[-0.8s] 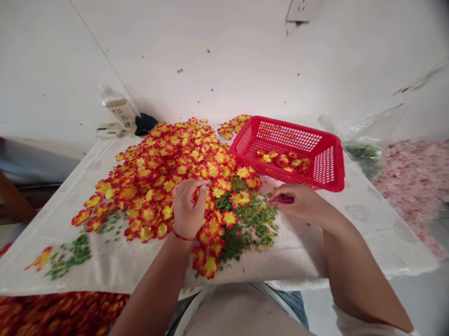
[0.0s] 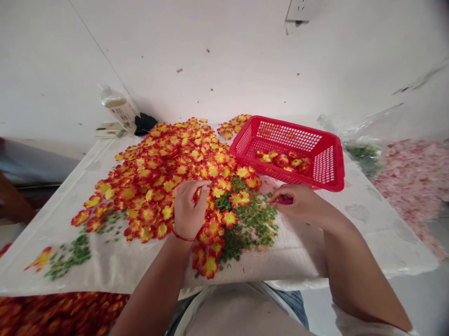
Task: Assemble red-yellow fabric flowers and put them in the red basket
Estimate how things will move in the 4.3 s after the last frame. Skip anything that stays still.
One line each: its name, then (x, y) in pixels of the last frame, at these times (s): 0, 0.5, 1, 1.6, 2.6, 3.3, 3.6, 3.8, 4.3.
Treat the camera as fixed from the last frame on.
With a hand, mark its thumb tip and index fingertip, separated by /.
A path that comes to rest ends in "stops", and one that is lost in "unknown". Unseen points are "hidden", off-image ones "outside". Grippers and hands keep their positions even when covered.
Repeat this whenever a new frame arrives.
purple pen-like craft tool: (282, 202) (281, 203) (275, 201) (271, 200) (261, 198) (256, 195) stops
left hand: (205, 185)/(211, 185) (206, 186)/(211, 185) (206, 186)/(212, 185) (207, 186)/(213, 185) (228, 197)/(230, 194) (219, 192)/(222, 193) (217, 191)/(221, 192) (215, 191)/(220, 191) (212, 191)/(218, 189)
right hand: (275, 205)/(269, 206) (275, 206)/(270, 206) (272, 202)/(267, 204) (267, 199)/(267, 200) (261, 199)/(259, 195) (259, 198)/(254, 195) (263, 190)/(260, 190) (265, 189)/(260, 189) (267, 186)/(264, 187)

